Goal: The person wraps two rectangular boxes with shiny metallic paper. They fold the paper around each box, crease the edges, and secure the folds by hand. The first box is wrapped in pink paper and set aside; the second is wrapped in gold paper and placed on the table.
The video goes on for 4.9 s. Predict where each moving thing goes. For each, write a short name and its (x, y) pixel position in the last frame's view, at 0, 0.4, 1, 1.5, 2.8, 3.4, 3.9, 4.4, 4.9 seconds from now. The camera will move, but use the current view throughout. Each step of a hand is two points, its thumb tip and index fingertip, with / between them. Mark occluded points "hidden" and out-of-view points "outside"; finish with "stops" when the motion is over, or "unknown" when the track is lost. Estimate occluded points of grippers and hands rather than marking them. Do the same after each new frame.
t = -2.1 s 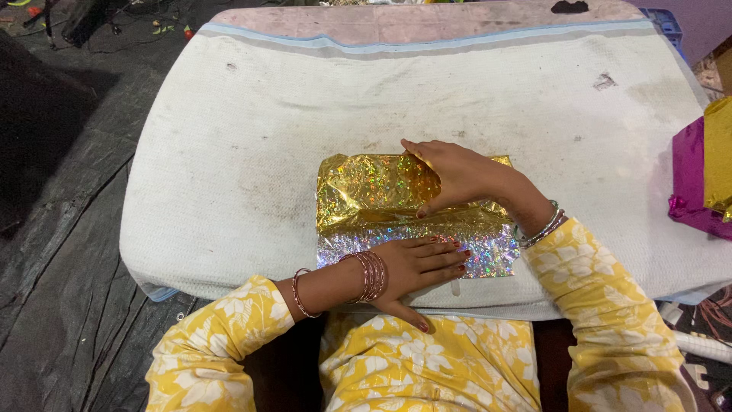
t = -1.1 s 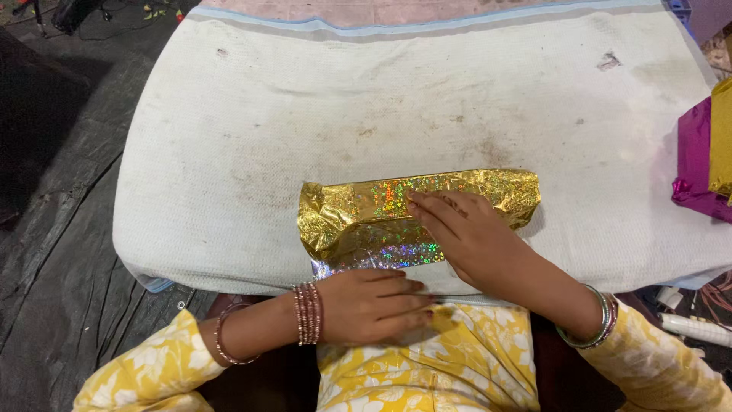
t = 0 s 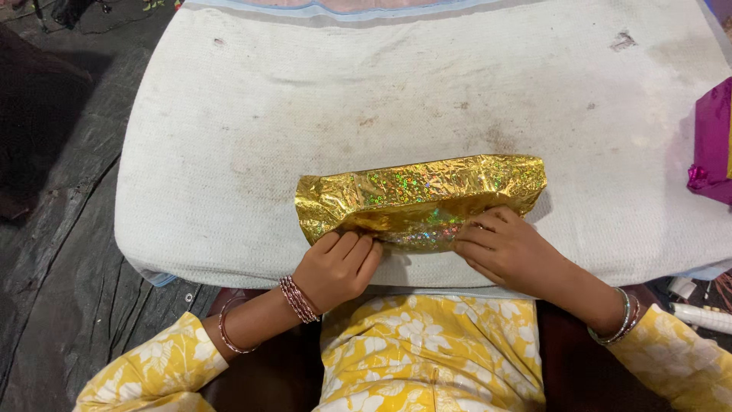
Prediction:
box wrapped in gold foil paper: (419, 200) (419, 197) (422, 194) (420, 195) (421, 195) (419, 197) (420, 194) (391, 132) (391, 132)
left hand: (368, 259)/(373, 242) (399, 245)/(404, 219) (392, 224)/(405, 205) (392, 223)/(404, 205) (391, 228)/(404, 208) (391, 224)/(403, 208) (389, 214)/(409, 199) (419, 118)/(417, 93) (314, 131)/(311, 128)
right hand: (465, 259)/(456, 247) (463, 238)/(465, 230) (466, 234)/(471, 227) (469, 233)/(474, 219) (465, 224)/(465, 214) (460, 220)/(468, 218) (462, 211)/(471, 196) (630, 200)/(655, 154) (690, 223)/outside

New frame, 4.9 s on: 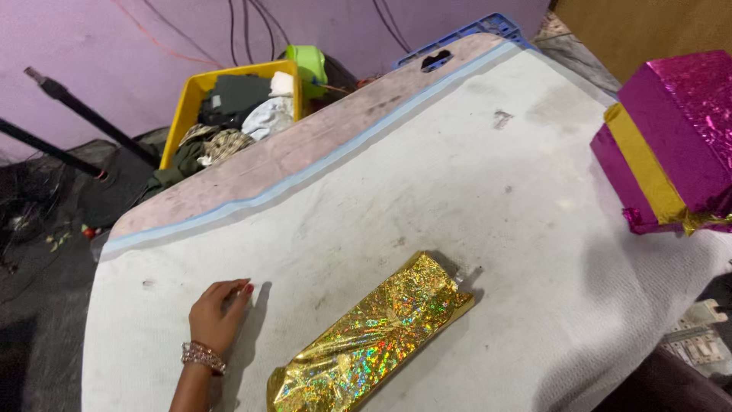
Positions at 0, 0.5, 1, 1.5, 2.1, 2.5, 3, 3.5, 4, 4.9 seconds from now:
box wrapped in gold foil paper: (372, 336) (372, 336) (372, 336) (372, 336) (320, 274) (323, 270) (320, 269) (305, 255) (298, 265) (305, 255)
left hand: (247, 288)/(244, 282) (108, 329)/(79, 319) (92, 354)/(32, 343) (237, 299)/(249, 266) (293, 298)/(303, 258) (320, 359)/(307, 259) (323, 361)/(293, 267) (311, 323)/(285, 268) (304, 339)/(298, 290) (314, 333)/(297, 332)
right hand: (627, 354)/(651, 322) (611, 399)/(633, 365) (548, 400)/(561, 367) (361, 396)/(361, 361) (361, 263)/(358, 233) (367, 266)/(362, 235) (371, 270)/(366, 248) (353, 330)/(363, 283) (360, 327)/(363, 315) (368, 341)/(388, 317)

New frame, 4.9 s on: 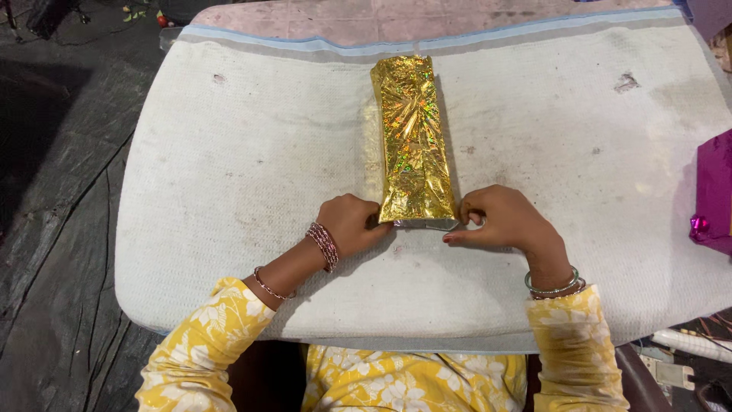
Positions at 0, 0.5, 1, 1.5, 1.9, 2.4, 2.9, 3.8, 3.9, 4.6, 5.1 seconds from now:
left hand: (392, 227)/(373, 224) (389, 228)/(369, 228) (364, 199)/(389, 187) (396, 227)/(386, 182) (397, 235)/(401, 225) (370, 200)/(396, 186) (379, 201)/(388, 193) (384, 199)/(388, 191) (386, 199)/(388, 191) (385, 202)/(387, 197) (410, 196)/(401, 190)
right hand: (447, 243)/(470, 226) (454, 238)/(475, 241) (466, 198)/(457, 174) (459, 209)/(464, 177) (458, 220)/(463, 216) (471, 198)/(447, 187) (457, 203)/(451, 196) (446, 212)/(441, 205) (440, 205)/(436, 198) (424, 188)/(436, 153) (420, 190)/(432, 165)

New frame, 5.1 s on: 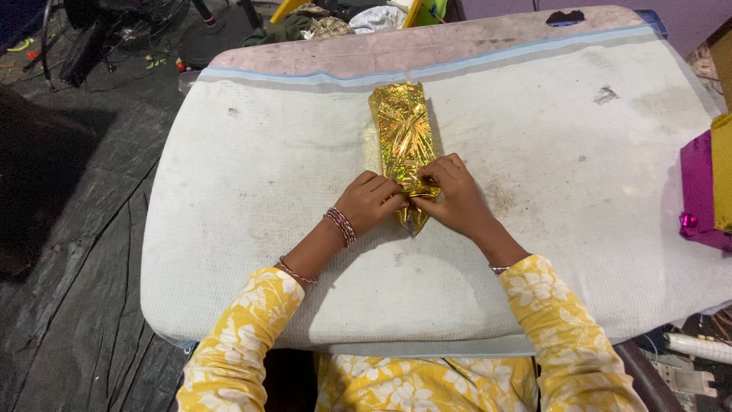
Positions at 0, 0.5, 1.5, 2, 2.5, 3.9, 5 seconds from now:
left hand: (404, 205)/(396, 200) (374, 219)/(395, 202) (403, 197)/(404, 197) (406, 192)/(402, 190) (410, 195)/(403, 193) (410, 198)/(413, 185) (405, 194)/(409, 183)
right hand: (413, 199)/(422, 175) (434, 210)/(429, 185) (429, 216)/(429, 208) (430, 215)/(428, 203) (422, 205)/(422, 196) (418, 202)/(421, 194) (414, 189)/(422, 182)

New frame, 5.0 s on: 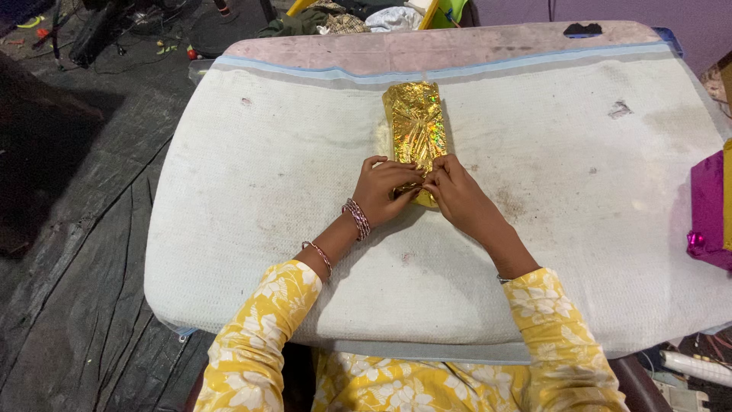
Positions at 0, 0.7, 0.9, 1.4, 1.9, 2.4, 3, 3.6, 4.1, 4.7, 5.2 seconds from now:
box wrapped in gold foil paper: (416, 143) (419, 143) (419, 145) (420, 142) (403, 146) (419, 179) (422, 136) (415, 130) (413, 134) (447, 141) (434, 159)
left hand: (415, 191)/(419, 181) (386, 164)/(384, 151) (383, 161)/(381, 151) (407, 174)/(398, 162) (411, 192)/(365, 168) (364, 132)/(387, 108) (402, 183)/(394, 145) (408, 200)/(395, 149) (380, 173)/(378, 135) (399, 188)/(384, 131) (407, 183)/(393, 138)
right hand: (424, 186)/(433, 180) (425, 182)/(440, 159) (425, 180)/(439, 158) (447, 147)/(448, 142) (435, 156)/(426, 167) (528, 134)/(524, 137) (451, 160)/(444, 150) (447, 151)/(441, 140) (440, 183)/(433, 137) (443, 168)/(471, 119) (456, 169)/(474, 123)

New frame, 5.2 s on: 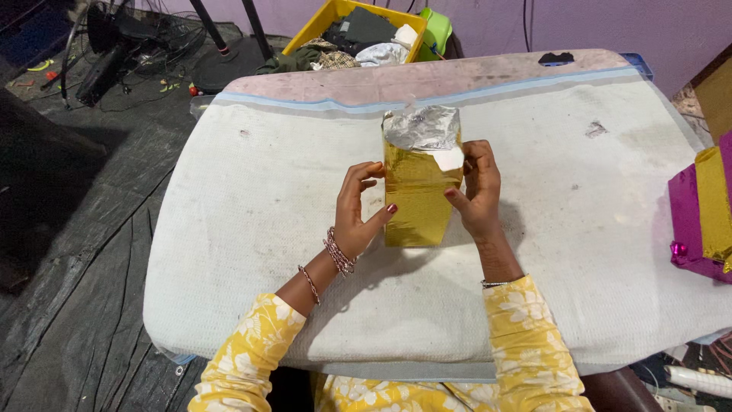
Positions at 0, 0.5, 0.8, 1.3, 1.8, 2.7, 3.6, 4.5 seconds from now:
left hand: (396, 204)/(380, 162) (402, 164)/(382, 135) (395, 153)/(382, 134) (386, 143)/(379, 138) (393, 162)/(366, 132) (384, 151)/(380, 153) (394, 171)/(384, 150) (393, 171)/(388, 160)
right hand: (440, 189)/(456, 145) (453, 161)/(466, 134) (454, 150)/(475, 138) (446, 173)/(465, 160) (447, 173)/(468, 162) (444, 179)/(459, 174) (441, 179)/(461, 171) (444, 190)/(439, 185)

